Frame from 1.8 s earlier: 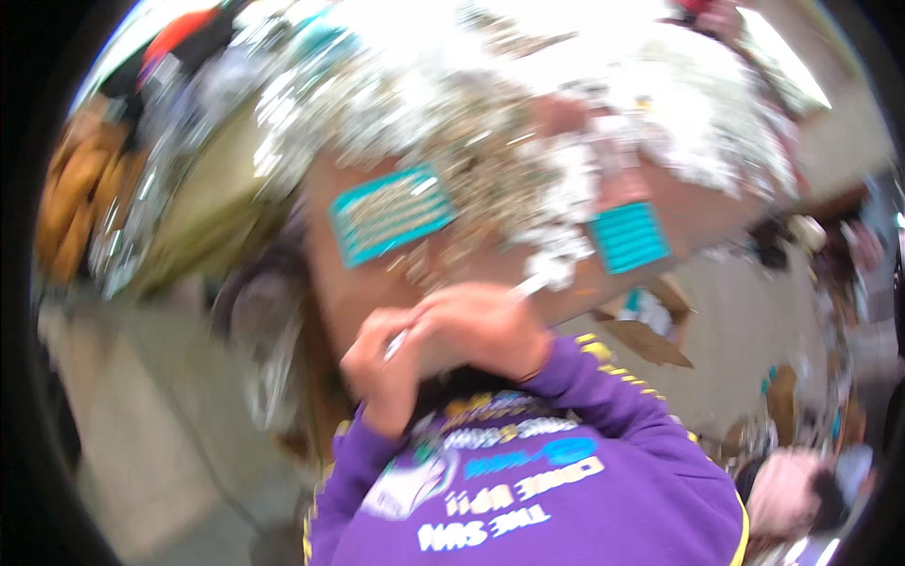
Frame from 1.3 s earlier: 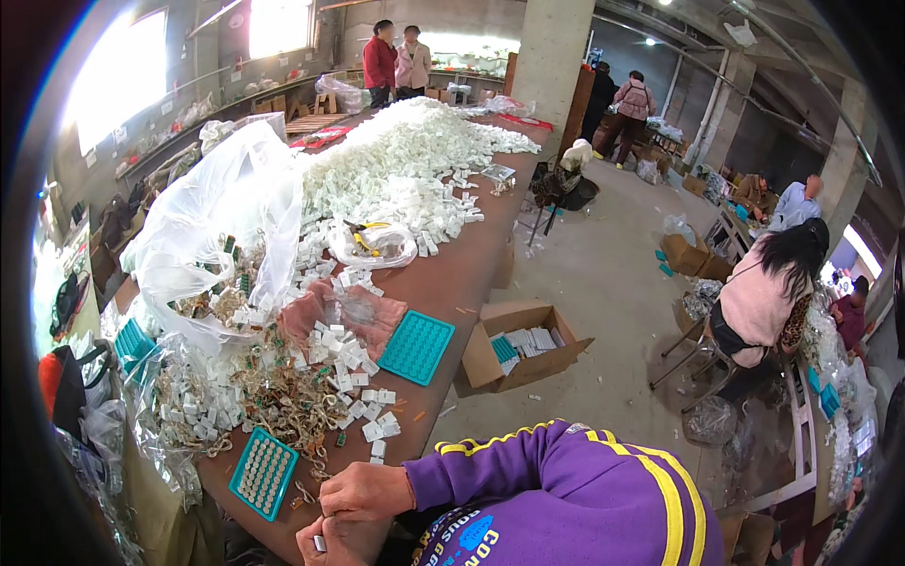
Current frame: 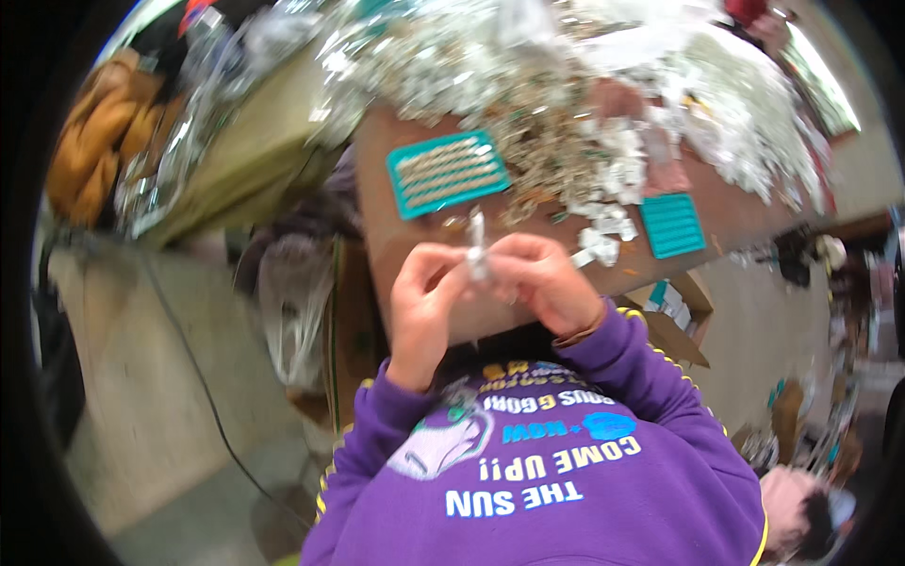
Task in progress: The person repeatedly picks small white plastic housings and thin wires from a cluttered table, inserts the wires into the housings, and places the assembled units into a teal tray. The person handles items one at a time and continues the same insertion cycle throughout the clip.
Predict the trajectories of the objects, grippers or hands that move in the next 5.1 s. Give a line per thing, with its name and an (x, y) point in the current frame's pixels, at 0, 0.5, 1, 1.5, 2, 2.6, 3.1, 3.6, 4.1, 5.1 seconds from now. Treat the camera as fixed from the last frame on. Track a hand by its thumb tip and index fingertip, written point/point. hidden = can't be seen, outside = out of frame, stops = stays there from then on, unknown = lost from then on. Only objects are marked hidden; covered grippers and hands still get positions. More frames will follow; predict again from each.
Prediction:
white hinged plastic housing: (478, 255) (465, 253) (483, 262) (495, 279) (476, 257) (476, 255) (469, 251) (474, 255) (466, 245) (471, 247)
thin LED wire with green circuit board: (484, 276) (499, 275) (501, 298) (517, 324) (514, 273) (500, 302) (506, 283) (514, 278) (506, 285) (492, 277)
left hand: (460, 267)/(458, 254) (468, 267)/(457, 257) (479, 277)/(469, 266) (491, 294)/(482, 280) (478, 271)/(466, 264) (469, 258)/(464, 260) (469, 261)/(459, 261) (476, 262)/(465, 263) (470, 257)/(458, 255) (479, 263)/(461, 262)
right hand: (493, 259)/(481, 262) (495, 258)/(488, 260) (496, 275)/(492, 277) (505, 297)/(499, 289) (524, 248)/(503, 264) (519, 301)/(507, 293) (487, 279)/(498, 273) (490, 273)/(499, 273) (493, 285)/(492, 277) (499, 278)/(499, 277)

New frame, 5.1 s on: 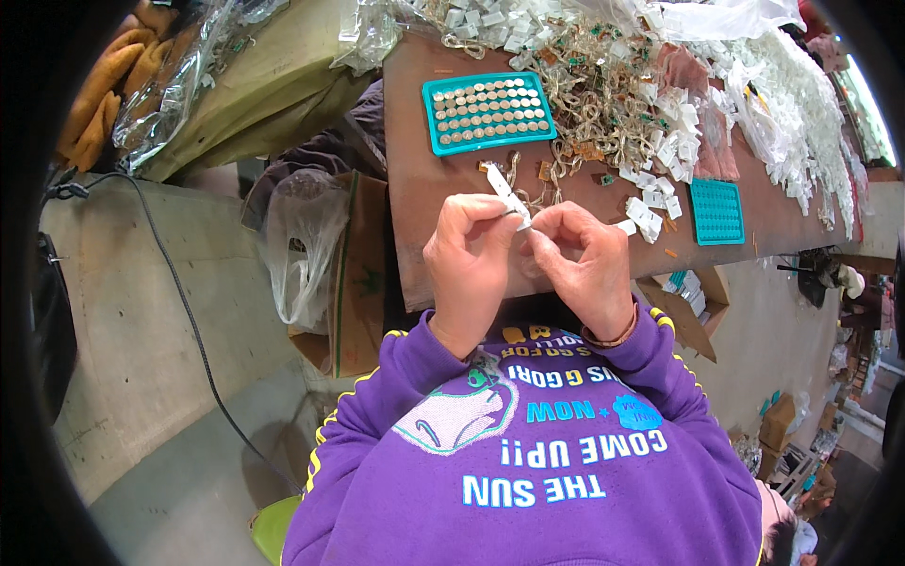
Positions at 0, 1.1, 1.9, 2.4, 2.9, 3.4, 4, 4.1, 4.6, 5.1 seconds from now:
white hinged plastic housing: (509, 198) (507, 198) (489, 161) (488, 155) (493, 152) (504, 158) (513, 160) (510, 158) (498, 156) (509, 160)
thin LED wire with green circuit board: (529, 235) (523, 265) (515, 201) (507, 214) (497, 216) (504, 225) stops
silver button battery: hidden hidden hidden (514, 86) (521, 95) (502, 162) (506, 166) (505, 167) (501, 167) hidden
silver button battery: hidden hidden hidden hidden hidden hidden hidden (529, 99) (534, 104) (505, 165)
left hand: (516, 217)/(496, 213) (502, 210)/(495, 205) (474, 171)/(476, 165) (475, 167)/(483, 161) (479, 164)/(486, 157) (490, 169)/(495, 162) (495, 170)/(503, 164) (489, 168)/(498, 162) (484, 165)/(494, 158) (493, 167)/(500, 163)
right hand: (536, 237)/(535, 236) (528, 240)/(530, 238) (542, 93)/(541, 87) (527, 80)/(521, 78) (529, 101)/(529, 91) (520, 170)/(516, 161) (525, 173)/(512, 156) (525, 183)/(506, 167) (540, 107)/(545, 105) (519, 163)/(520, 155)

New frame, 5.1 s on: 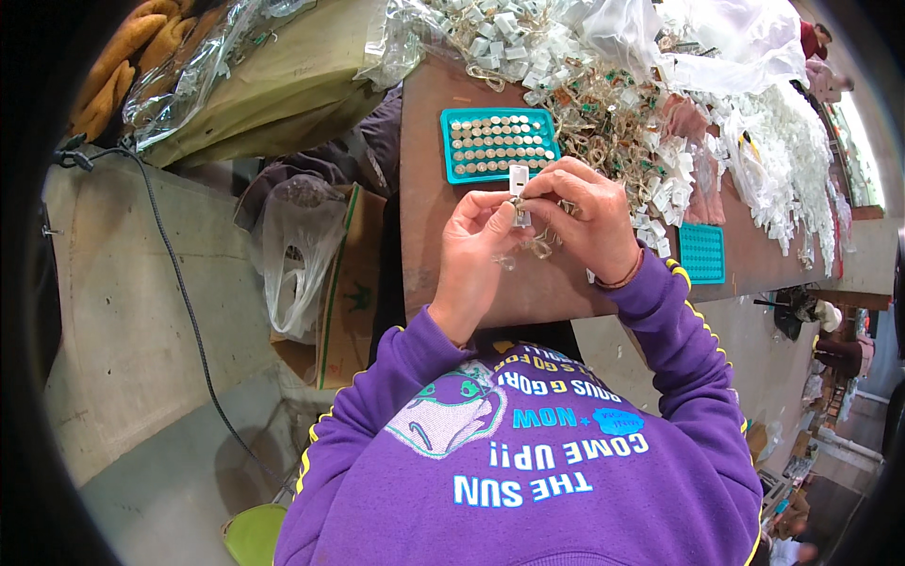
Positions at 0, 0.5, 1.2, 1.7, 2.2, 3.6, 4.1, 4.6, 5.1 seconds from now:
white hinged plastic housing: (519, 195) (513, 194) (539, 237) (550, 242) (550, 246) (527, 234) (535, 234) (549, 251) (553, 259)
thin LED wire with green circuit board: (506, 259) (504, 259) (531, 291) (542, 294) (539, 296) (510, 276) (508, 279) (519, 284) (522, 293)
left hand: (505, 201)/(510, 197) (500, 202)/(506, 197) (515, 223)/(542, 211) (532, 240)/(547, 222) (538, 240)/(542, 229) (505, 230)/(518, 217) (510, 231)/(522, 216) (531, 240)/(549, 227) (543, 250)/(551, 240)
right hand: (530, 201)/(532, 193) (532, 223)/(524, 196) (548, 255)/(546, 221) (550, 260)/(553, 232) (550, 262)/(550, 242) (579, 253)/(571, 248) (568, 253)/(567, 246) (575, 250)/(579, 241) (570, 261)/(575, 257)

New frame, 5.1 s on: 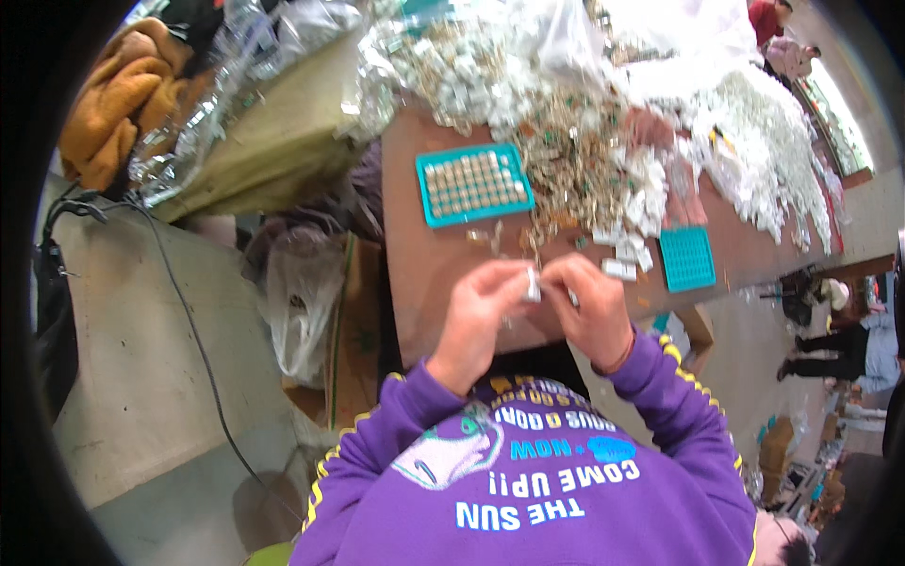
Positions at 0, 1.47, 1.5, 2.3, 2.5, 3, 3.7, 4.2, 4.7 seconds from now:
left hand: (521, 277)/(530, 267) (497, 241)/(502, 227) (499, 242)/(503, 229) (423, 233)/(427, 219) (430, 230)/(430, 211) (521, 330)/(558, 322) (491, 339)/(514, 321) (418, 292)/(440, 248) (418, 293)/(441, 248)
right hand: (548, 284)/(550, 279) (535, 330)/(534, 324) (539, 331)/(538, 325) (540, 375)/(543, 372) (541, 375)/(546, 373) (491, 351)/(491, 349) (481, 321)/(477, 321) (484, 317)/(481, 315) (477, 301)/(482, 299)

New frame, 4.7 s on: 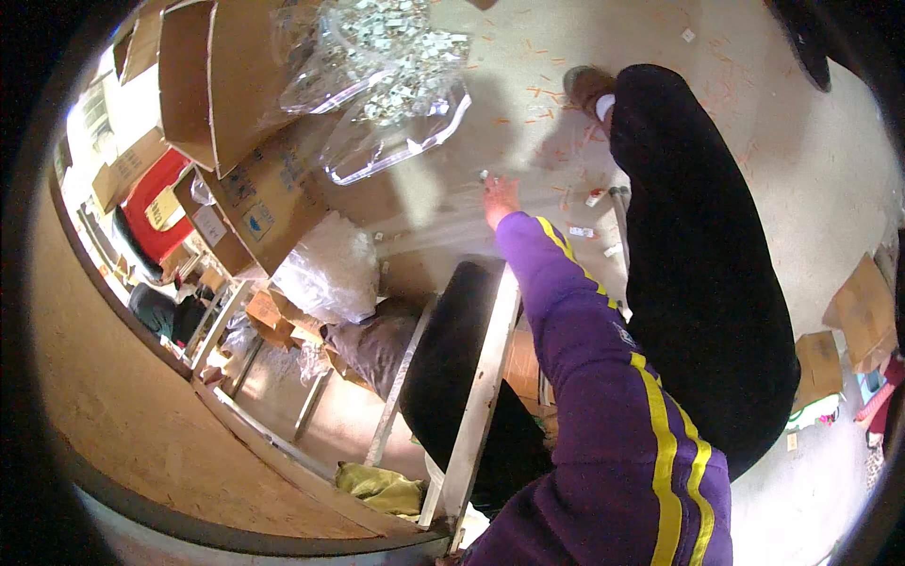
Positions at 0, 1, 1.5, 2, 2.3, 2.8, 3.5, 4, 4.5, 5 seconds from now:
white hinged plastic housing: (486, 178) outside outside (438, 561) (418, 553) (392, 565) stops
thin LED wire with green circuit board: (385, 560) (385, 560) (385, 560) (385, 551) (378, 535) outside outside outside outside outside
left hand: (424, 547)/(392, 565) outside outside (445, 565)/(433, 562) (416, 560)/(408, 555) outside/(385, 564) (391, 562)/(385, 557) (396, 561)/(382, 548) (401, 561)/(391, 553) (404, 559)/(398, 550)
right hand: (492, 201)/(490, 186) (499, 547)/(487, 548) outside (376, 551)/(364, 551) (363, 540)/(359, 544) outside/(366, 556) outside outside/(382, 565) outside/(392, 565) outside

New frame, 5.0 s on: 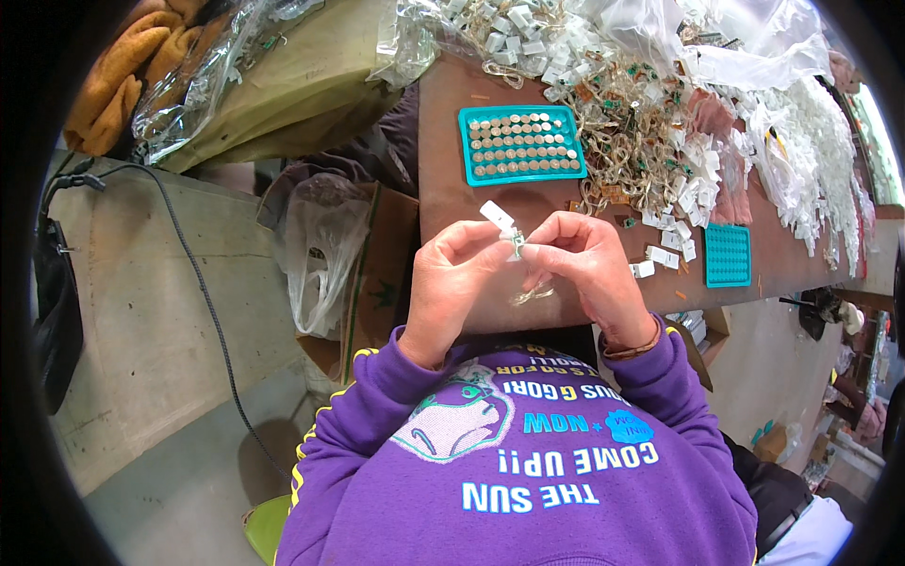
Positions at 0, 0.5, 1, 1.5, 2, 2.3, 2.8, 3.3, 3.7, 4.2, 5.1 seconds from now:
white hinged plastic housing: (506, 231) (516, 247) (506, 240) (489, 230) (506, 222) (514, 186) (532, 191) stops
thin LED wire with green circuit board: (530, 287) (518, 311) (520, 307) (520, 259) (518, 280) (547, 242) (552, 245) (547, 245) stops
silver button battery: hidden hidden hidden hidden hidden hidden hidden (554, 120) (561, 121) (540, 194) (538, 195)
left hand: (504, 246)/(503, 233) (509, 266)/(505, 249) (505, 260)/(493, 251) (498, 248)/(483, 240) (487, 223)/(494, 224) (507, 194)/(507, 190) (524, 197)/(520, 191) (519, 199)/(518, 190) (519, 198)/(521, 186) (529, 202)/(528, 192) (520, 195)/(526, 190)
right hand: (528, 250)/(527, 251) (529, 272)/(530, 271) (521, 254)/(530, 257) (525, 259)/(525, 255) (516, 262)/(516, 261) (580, 208)/(583, 186) (578, 151)/(582, 144) (570, 131)/(565, 126) (572, 137)/(568, 128) (560, 210)/(552, 196) (557, 224)/(536, 194)

